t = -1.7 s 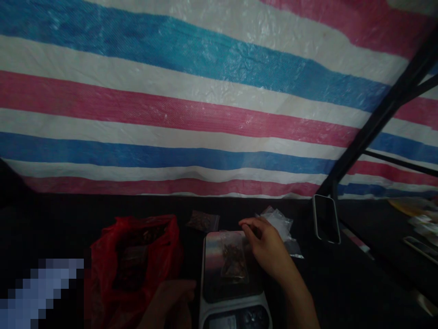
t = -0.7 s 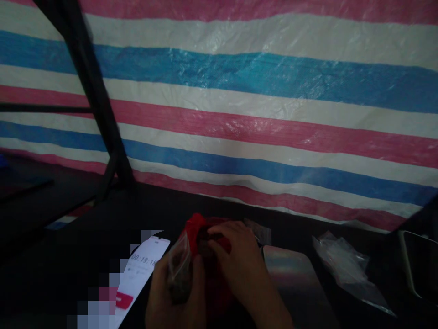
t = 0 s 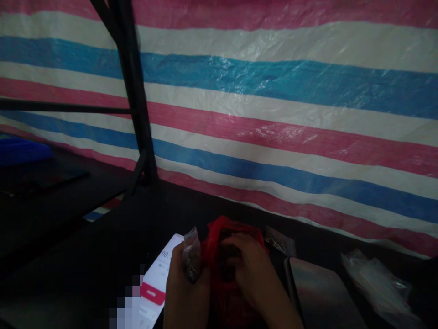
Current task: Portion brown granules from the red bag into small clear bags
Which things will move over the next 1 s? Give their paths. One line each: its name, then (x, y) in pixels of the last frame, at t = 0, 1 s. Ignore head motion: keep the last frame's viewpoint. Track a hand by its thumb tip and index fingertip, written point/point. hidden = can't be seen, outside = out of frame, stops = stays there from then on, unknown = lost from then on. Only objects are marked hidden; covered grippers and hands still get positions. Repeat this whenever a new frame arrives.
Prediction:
small clear zip bag of granules: (192, 256) (239, 259)
left hand: (203, 261)/(196, 238) (231, 264)/(231, 246)
right hand: (237, 261)/(218, 245) (263, 259)/(234, 243)

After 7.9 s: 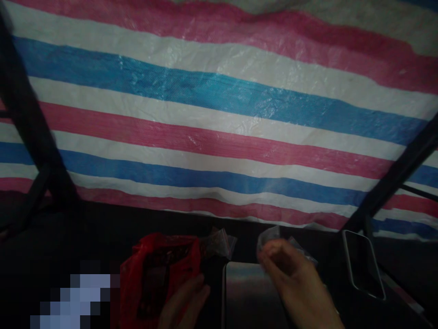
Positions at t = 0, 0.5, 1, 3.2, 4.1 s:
small clear zip bag: (268, 241) (197, 317) outside outside outside
red plastic bag of brown granules: (161, 277) (161, 277) (161, 277) (150, 323) (147, 319)
right hand: (259, 256)/(262, 263) (204, 302)/(206, 296) (166, 319)/(150, 309) outside/(170, 292) (148, 313)/(143, 295)

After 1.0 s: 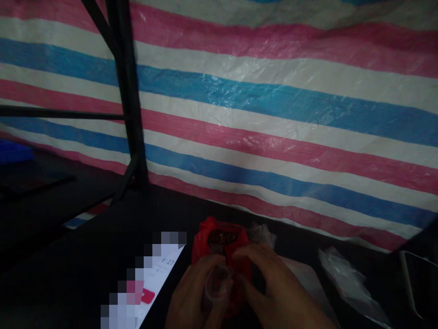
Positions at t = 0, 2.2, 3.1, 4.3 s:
small clear zip bag: (218, 288) (176, 299) outside (207, 259)
red plastic bag of brown granules: (219, 259) (223, 284) (215, 281) (226, 282)
left hand: (227, 280)/(227, 265) (184, 297)/(197, 262) outside/(201, 314) (220, 249)/(222, 255)
right hand: (243, 277)/(230, 267) outside/(235, 262) (222, 272)/(214, 258) (244, 262)/(233, 262)

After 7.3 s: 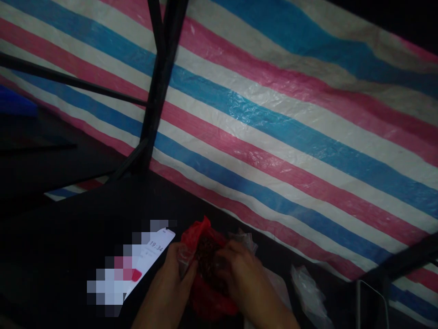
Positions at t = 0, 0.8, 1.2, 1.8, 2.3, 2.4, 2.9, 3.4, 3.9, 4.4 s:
small clear zip bag: (184, 261) (178, 256) (184, 259) (196, 265) (187, 263) (188, 263) (183, 259) (190, 260) (190, 259) (183, 259)
small clear scoop cup: hidden (216, 256) (220, 256) hidden hidden hidden (218, 250) (209, 249) stops
left hand: (196, 255)/(191, 251) (194, 251)/(191, 246) (198, 251)/(196, 246) (201, 255)/(205, 248) (198, 255)/(197, 253) (197, 259)/(196, 256) (193, 261)/(195, 252) (197, 256)/(199, 254) (199, 253)/(201, 251) (193, 258)/(194, 251)
right hand: (225, 272)/(208, 265) (217, 266)/(205, 252) (214, 264)/(207, 249) (216, 263)/(191, 250) (227, 258)/(214, 252) (228, 256)/(214, 247) (216, 258)/(207, 245) (211, 260)/(197, 244) (212, 255)/(195, 243) (225, 251)/(211, 243)

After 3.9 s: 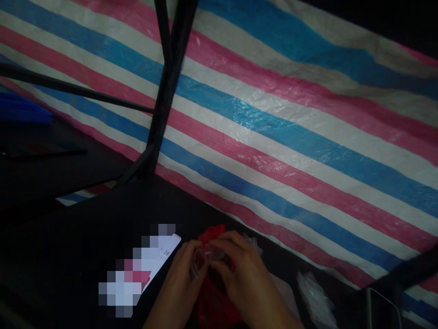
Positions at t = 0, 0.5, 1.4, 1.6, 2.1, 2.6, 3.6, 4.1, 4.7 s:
small clear zip bag: (198, 263) (191, 263) (196, 265) (199, 265) (201, 263) (195, 262) (236, 265) (240, 271) (279, 308)
small clear scoop cup: (215, 253) (216, 253) (217, 253) (209, 258) (211, 254) (232, 247) hidden hidden hidden
left hand: (207, 257)/(209, 255) (201, 262)/(202, 255) (205, 257)/(206, 257) (206, 258)/(209, 254) (201, 257)/(208, 249) (204, 254)/(200, 238) (226, 260)/(230, 250) (234, 264)/(237, 252) (238, 263)/(236, 265)
right hand: (220, 259)/(203, 247) (232, 256)/(217, 247) (223, 263)/(212, 248) (218, 268)/(198, 250) (218, 263)/(200, 247) (230, 257)/(222, 243) (245, 256)/(240, 262) (249, 261)/(244, 265) (296, 287)/(292, 288)

